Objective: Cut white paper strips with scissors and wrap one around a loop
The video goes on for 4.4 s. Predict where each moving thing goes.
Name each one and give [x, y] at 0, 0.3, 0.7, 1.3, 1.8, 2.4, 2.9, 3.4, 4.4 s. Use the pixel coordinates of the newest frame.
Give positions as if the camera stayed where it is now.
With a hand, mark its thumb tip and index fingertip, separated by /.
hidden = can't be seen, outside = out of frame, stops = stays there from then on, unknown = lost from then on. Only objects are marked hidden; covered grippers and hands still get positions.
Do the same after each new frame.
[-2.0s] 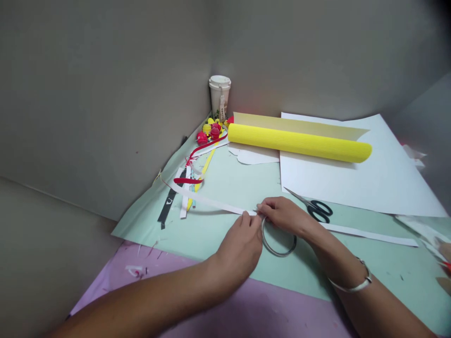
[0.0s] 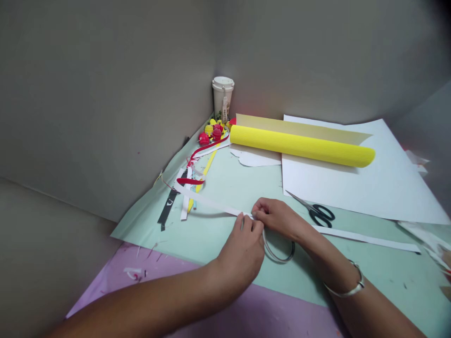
thin grey ring: [278, 241] [279, 241] [279, 241] [283, 238] [288, 236] stops
left hand: [257, 246]/[258, 234] [258, 245]/[258, 235] [259, 245]/[259, 233] [258, 245]/[261, 228] [257, 244]/[261, 226] [256, 244]/[260, 225] [256, 244]/[260, 226] [256, 244]/[260, 225] [256, 244]/[262, 222]
right hand: [256, 213]/[255, 217] [257, 214]/[254, 217] [257, 215]/[254, 217] [263, 210]/[269, 222] [268, 215]/[274, 225] stops

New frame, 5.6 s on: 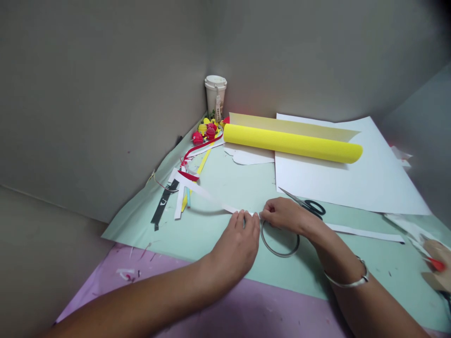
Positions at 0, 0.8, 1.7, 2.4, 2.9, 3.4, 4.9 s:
black-handled scissors: [306, 205] [306, 205] hidden [303, 198] [310, 209] hidden [344, 227]
thin grey ring: [280, 235] [283, 238] [284, 224] [277, 240] [278, 239] [284, 245] [284, 233]
long white paper strip: [255, 214] [258, 216] [265, 219] [266, 218] [266, 221] [270, 226] [264, 219]
right hand: [264, 215]/[268, 223] [267, 212]/[268, 218] [271, 210]/[271, 208] [310, 205]/[301, 196] [317, 221]/[310, 206] unknown

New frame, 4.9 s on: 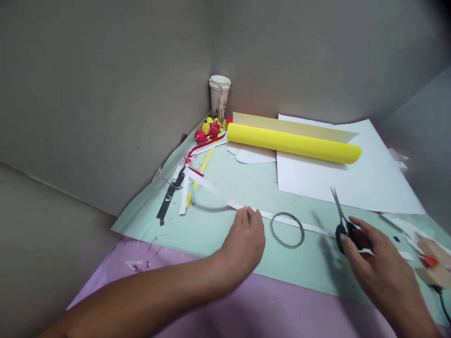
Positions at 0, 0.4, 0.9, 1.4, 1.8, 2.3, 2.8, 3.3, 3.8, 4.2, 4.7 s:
black-handled scissors: [343, 223] [287, 253] [283, 255] [281, 253] [277, 251] [276, 248] [292, 240] [303, 193] stops
thin grey ring: [288, 230] [288, 230] [288, 230] [288, 230] [288, 230] [288, 230] [288, 230] [288, 230] [291, 224] [288, 234] [278, 234]
right hand: [339, 237]/[345, 221] [291, 258]/[285, 246] [284, 256]/[279, 249] [281, 252]/[277, 248] [278, 249]/[275, 245] [277, 246]/[275, 242] [293, 241]/[290, 235] [309, 199]/[304, 193] [292, 209]/[289, 211] [286, 216]/[281, 217] [278, 223]/[270, 219]

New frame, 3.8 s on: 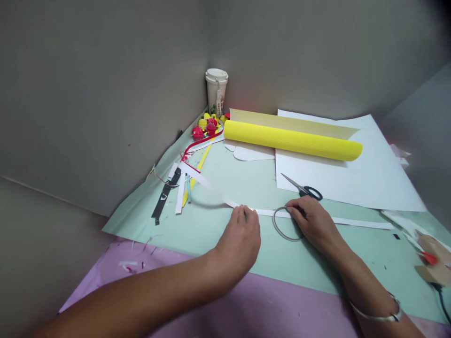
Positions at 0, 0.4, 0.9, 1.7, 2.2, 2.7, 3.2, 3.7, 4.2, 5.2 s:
thin grey ring: [289, 223] [285, 234] [275, 234] [277, 238] [283, 238] [299, 217] [274, 216] [273, 217] hidden hidden
left hand: [249, 234]/[254, 213] [251, 234]/[256, 212] [250, 237]/[255, 218] [251, 229]/[255, 214] [248, 225]/[253, 219] [246, 214]/[254, 209] [247, 205]/[254, 210] [253, 207]/[251, 212] [247, 207]/[248, 213] [241, 206]/[241, 210]
right hand: [290, 207]/[288, 208] [284, 215]/[279, 216] [276, 222]/[267, 218] [277, 222]/[268, 217] [284, 215]/[279, 214] [302, 207]/[301, 204] [272, 221]/[269, 218] [271, 223]/[267, 220] [287, 217]/[276, 215] [278, 218]/[269, 222]

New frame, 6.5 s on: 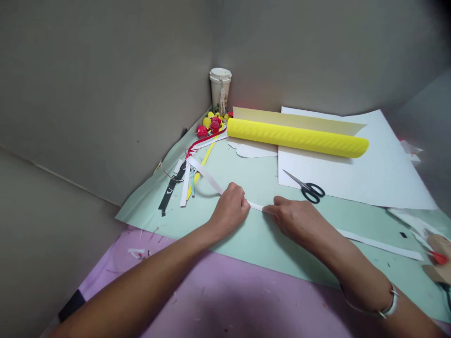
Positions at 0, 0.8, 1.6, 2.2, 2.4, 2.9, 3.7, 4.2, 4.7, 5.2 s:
left hand: [241, 201]/[242, 203] [241, 198]/[242, 201] [244, 200]/[243, 202] [243, 199]/[242, 202] [242, 199]/[243, 201] [242, 200]/[244, 201] [249, 214]/[255, 208] [250, 216]/[258, 207] [247, 216]/[257, 207] [247, 219]/[255, 207]
right hand: [281, 212]/[274, 219] [282, 213]/[274, 219] [282, 213]/[275, 220] [281, 213]/[274, 219] [282, 214]/[273, 219] [280, 214]/[274, 220] [279, 214]/[271, 219] [276, 214]/[269, 218] [274, 215]/[263, 213] [273, 216]/[260, 212]

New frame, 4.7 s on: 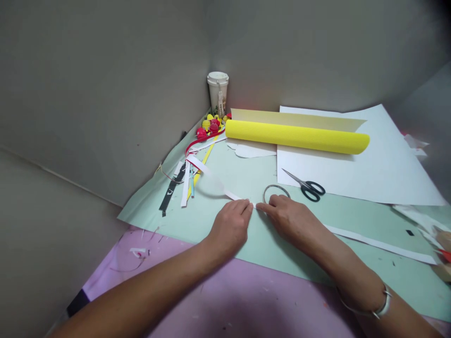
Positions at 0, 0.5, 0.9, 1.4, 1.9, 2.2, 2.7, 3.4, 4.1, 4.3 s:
black-handled scissors: [304, 186] [304, 186] [304, 186] [304, 186] [304, 186] [304, 186] [304, 186] [303, 184] [285, 243] [284, 245]
long white paper strip: [254, 206] [254, 207] [254, 207] [259, 206] [264, 208] [265, 208] [267, 209] stops
left hand: [245, 215]/[256, 206] [246, 219]/[254, 207] [247, 218]/[255, 206] [248, 221]/[256, 206] [249, 222]/[258, 207] [251, 223]/[260, 207] [253, 223]/[264, 207] [251, 222]/[264, 210] [255, 224]/[264, 213] [255, 224]/[264, 212]
right hand: [273, 214]/[262, 212] [272, 215]/[259, 211] [271, 215]/[258, 211] [276, 213]/[265, 211] [279, 210]/[272, 212] [280, 211]/[273, 213] [278, 205]/[269, 205] [312, 189]/[305, 181] [313, 256]/[296, 237] [306, 256]/[293, 248]

